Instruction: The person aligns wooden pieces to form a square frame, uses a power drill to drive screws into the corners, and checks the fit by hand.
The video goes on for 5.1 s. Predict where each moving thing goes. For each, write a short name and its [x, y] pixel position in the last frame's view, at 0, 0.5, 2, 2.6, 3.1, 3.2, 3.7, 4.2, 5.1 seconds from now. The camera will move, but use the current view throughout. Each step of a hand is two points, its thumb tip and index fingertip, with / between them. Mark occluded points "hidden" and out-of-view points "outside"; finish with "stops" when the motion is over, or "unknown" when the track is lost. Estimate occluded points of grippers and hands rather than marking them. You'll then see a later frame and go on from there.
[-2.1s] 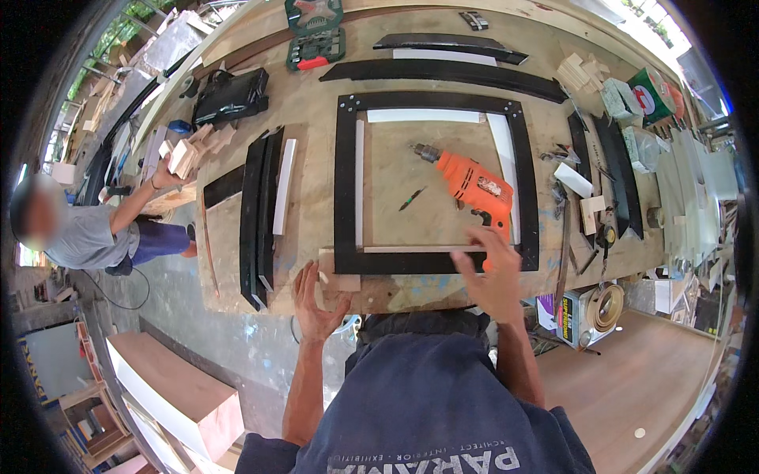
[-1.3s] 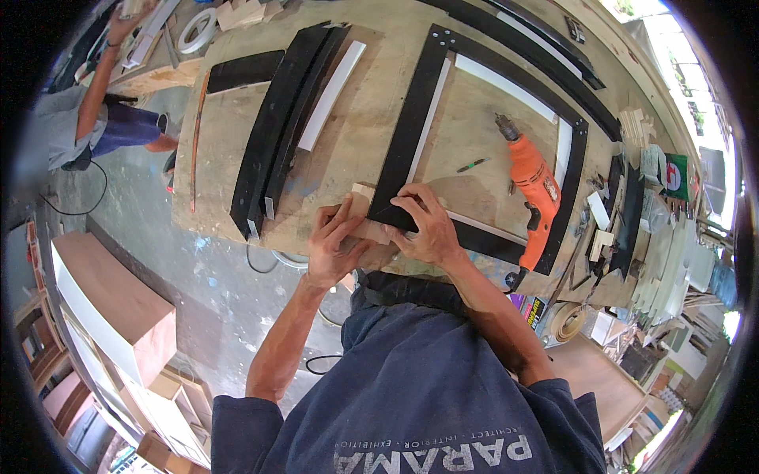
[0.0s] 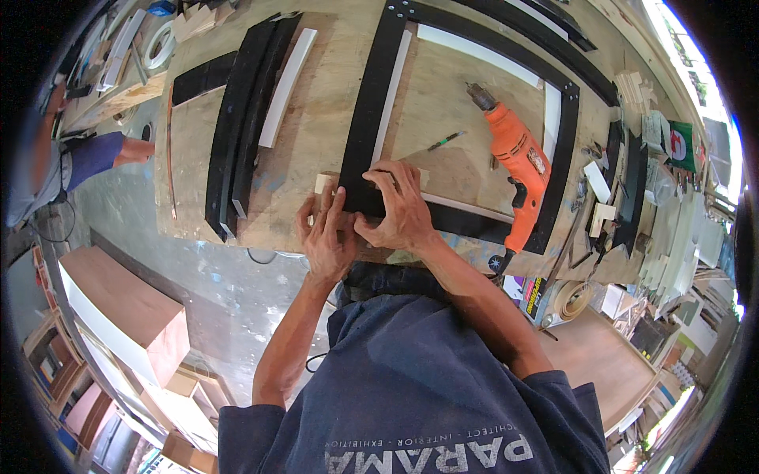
orange power drill: [518, 150] [518, 150] [515, 143] [586, 243] [596, 351] [591, 363] [588, 387] [603, 368] [610, 340]
long metal file: [569, 242] [569, 242] [569, 242] [569, 242] [569, 242] [569, 242] [569, 242] [569, 240] [178, 150]
left hand: [348, 216]/[342, 189] [341, 216]/[341, 198] [351, 216]/[344, 197] [362, 219]/[356, 200] [348, 193]/[347, 174] [393, 179]/[394, 169] [546, 264]/[536, 238] [542, 261]/[532, 250] [214, 198]/[218, 185]
right hand: [364, 213]/[367, 174] [359, 197]/[366, 175] [526, 175]/[521, 169] [566, 283]/[551, 258] [554, 368]/[573, 320] [547, 375]/[569, 332] [554, 390]/[570, 361] [583, 369]/[593, 341] [577, 327]/[576, 295]

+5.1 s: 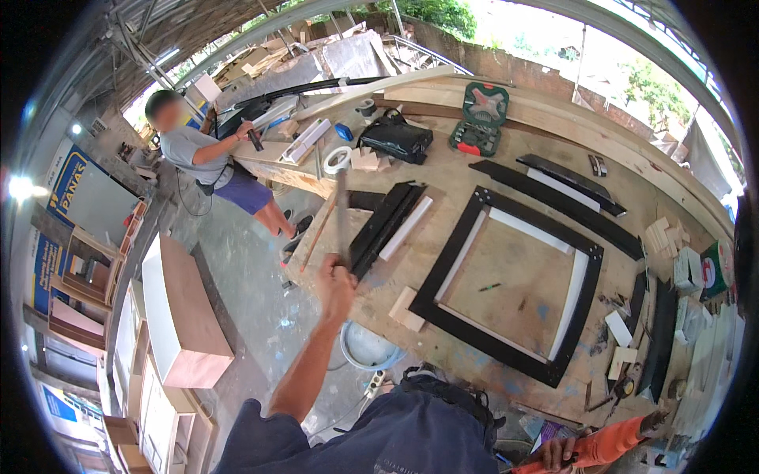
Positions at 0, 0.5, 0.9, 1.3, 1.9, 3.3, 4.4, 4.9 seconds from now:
orange power drill: [605, 446] [584, 413] [576, 399] [576, 398] [577, 432] [595, 416] [437, 371] [439, 362]
long metal file: [343, 225] [297, 214] [306, 217] [308, 237] stops
left hand: [342, 266]/[347, 261] [302, 241]/[296, 243] [308, 240]/[302, 242] [306, 261]/[301, 255] [317, 264]/[312, 255] [410, 321]/[417, 308] [412, 339]/[422, 326] [408, 340]/[422, 327]
right hand: [576, 446]/[578, 416] [561, 409]/[558, 379] [548, 402]/[544, 375] [545, 407]/[540, 382] [534, 464]/[535, 438] [552, 473]/[582, 440] [418, 410]/[463, 370] [427, 402]/[467, 353]

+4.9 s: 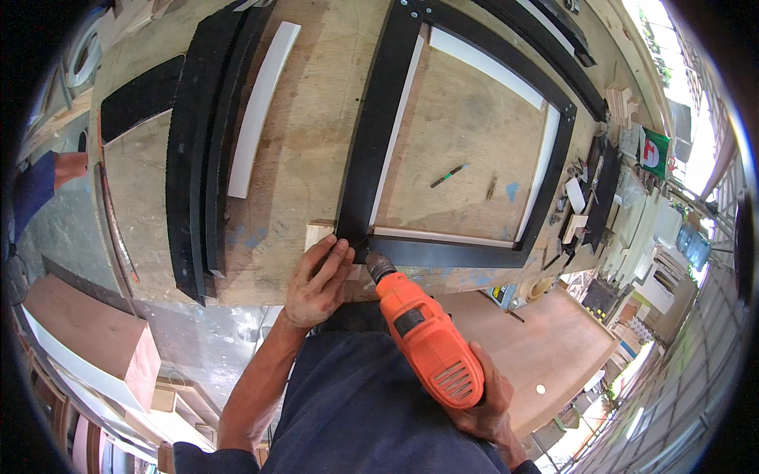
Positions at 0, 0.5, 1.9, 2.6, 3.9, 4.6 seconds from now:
left hand: [337, 273]/[350, 252] [338, 271]/[351, 251] [342, 267]/[351, 252] [339, 270]/[351, 253] [354, 271]/[351, 262] [354, 269]/[353, 260]
right hand: [441, 390]/[476, 339] [441, 392]/[476, 339] [440, 389]/[480, 336] [441, 391]/[482, 330] [439, 387]/[474, 318] [442, 390]/[474, 320]

